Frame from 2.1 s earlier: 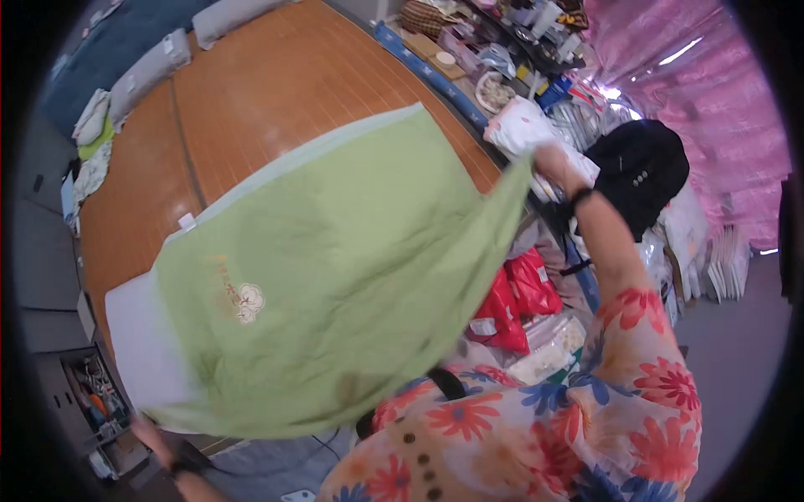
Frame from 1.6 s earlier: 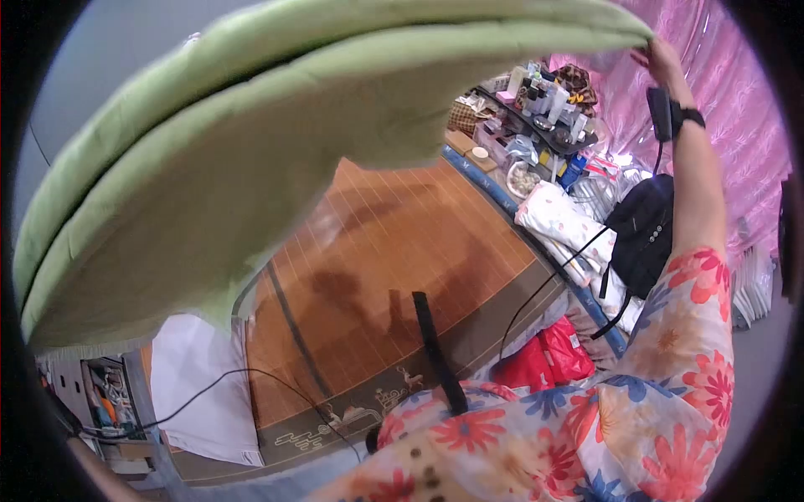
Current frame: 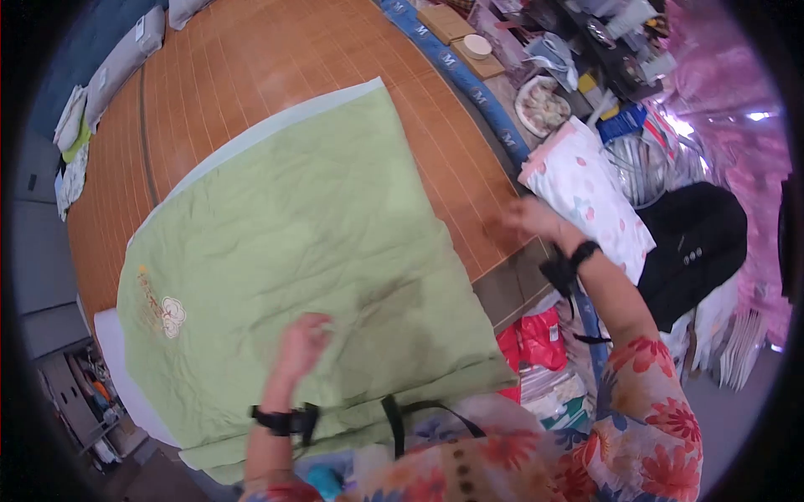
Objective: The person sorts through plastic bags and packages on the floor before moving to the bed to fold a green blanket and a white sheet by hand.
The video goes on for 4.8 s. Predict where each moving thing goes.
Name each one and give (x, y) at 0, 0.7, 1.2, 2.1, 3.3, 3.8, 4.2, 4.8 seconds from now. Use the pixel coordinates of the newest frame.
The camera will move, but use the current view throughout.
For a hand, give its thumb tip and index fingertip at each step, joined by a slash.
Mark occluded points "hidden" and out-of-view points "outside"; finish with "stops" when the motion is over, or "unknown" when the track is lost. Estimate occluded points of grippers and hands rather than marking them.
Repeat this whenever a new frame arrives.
green blanket: (308, 270) (315, 259) (313, 298) (311, 344) (221, 404) (204, 427) (218, 405) hidden
left hand: (316, 337)/(320, 322) (434, 375)/(434, 360) unknown
right hand: (502, 223)/(505, 228) (368, 102)/(369, 90) unknown

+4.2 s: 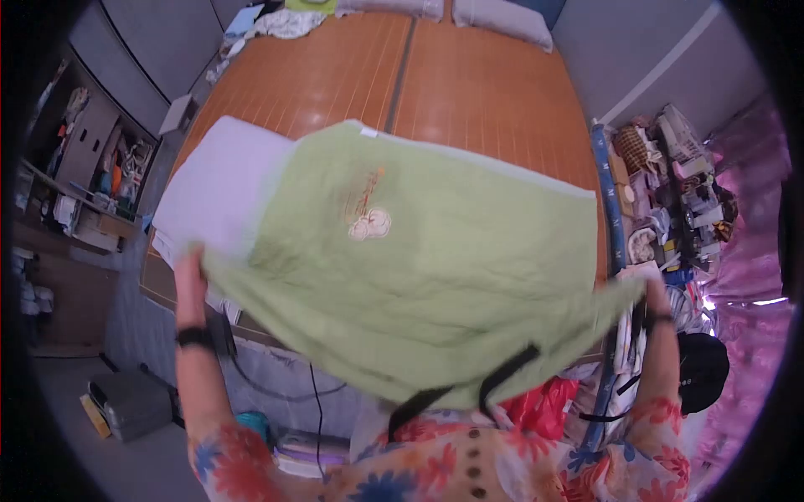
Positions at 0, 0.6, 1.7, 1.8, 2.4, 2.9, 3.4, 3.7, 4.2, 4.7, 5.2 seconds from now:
green blanket: (433, 257) (418, 2) (534, 365) (530, 365) (486, 334) (493, 347) (526, 359) (530, 362) (615, 380) (619, 336) (593, 16)

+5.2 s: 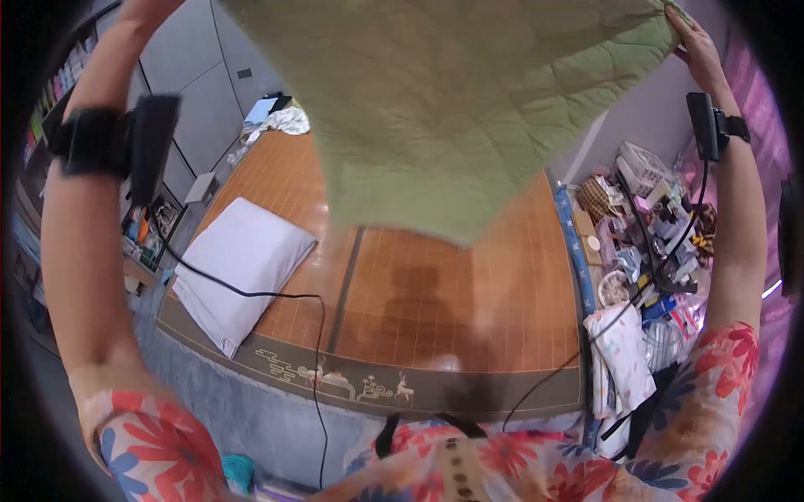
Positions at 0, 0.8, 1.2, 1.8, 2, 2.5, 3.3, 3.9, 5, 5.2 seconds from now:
green blanket: (433, 100) (412, 381) (436, 304) (435, 297) (439, 292) (490, 234) (483, 191) stops
folded white sheet: (239, 270) (239, 270) (239, 270) (239, 270) (239, 270) (239, 270) (239, 270) (239, 270) (260, 278) (293, 290)
left hand: outside (331, 485)/(331, 482) (315, 260)/(310, 238) (351, 332)/(334, 335) (362, 334)/(355, 334) (422, 331)/(415, 318) (396, 310)/(386, 293) (395, 310)/(385, 296) (236, 330)/(238, 336) (247, 339)/(248, 343)
right hand: (671, 14)/(663, 4) (557, 445)/(557, 442) (564, 236)/(565, 229) (496, 362)/(493, 371) (472, 342)/(470, 345) (503, 298)/(518, 274) (496, 224)/(495, 207) (403, 312)/(402, 295) (296, 299)/(300, 304) (338, 325)/(341, 327)

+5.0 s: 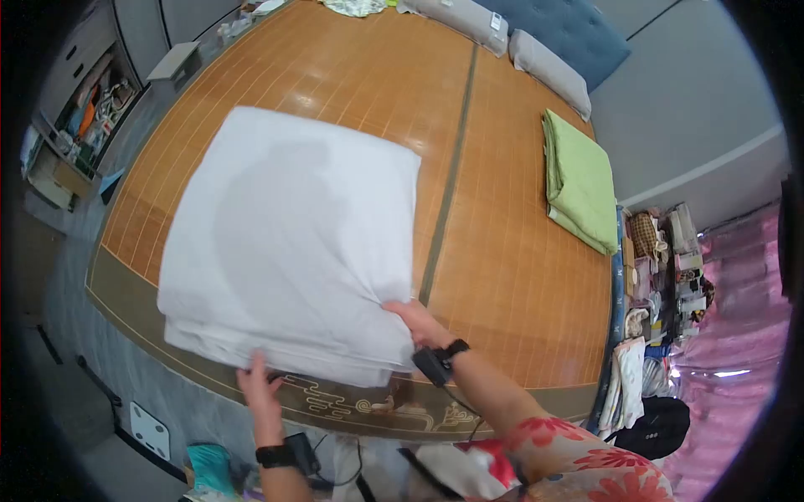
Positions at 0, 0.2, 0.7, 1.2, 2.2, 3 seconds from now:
folded white sheet: (295, 245) (361, 278) (489, 186) (499, 160) (468, 123) (468, 123)
left hand: (258, 356)/(252, 354) (277, 366)/(269, 360) (467, 218)/(445, 215) (386, 258)/(377, 236) (383, 260)/(373, 241) outside
right hand: (384, 305)/(380, 308) (449, 350)/(441, 347) (561, 209)/(561, 207) (472, 197)/(468, 168) (414, 333)/(412, 304) (322, 419)/(319, 409)

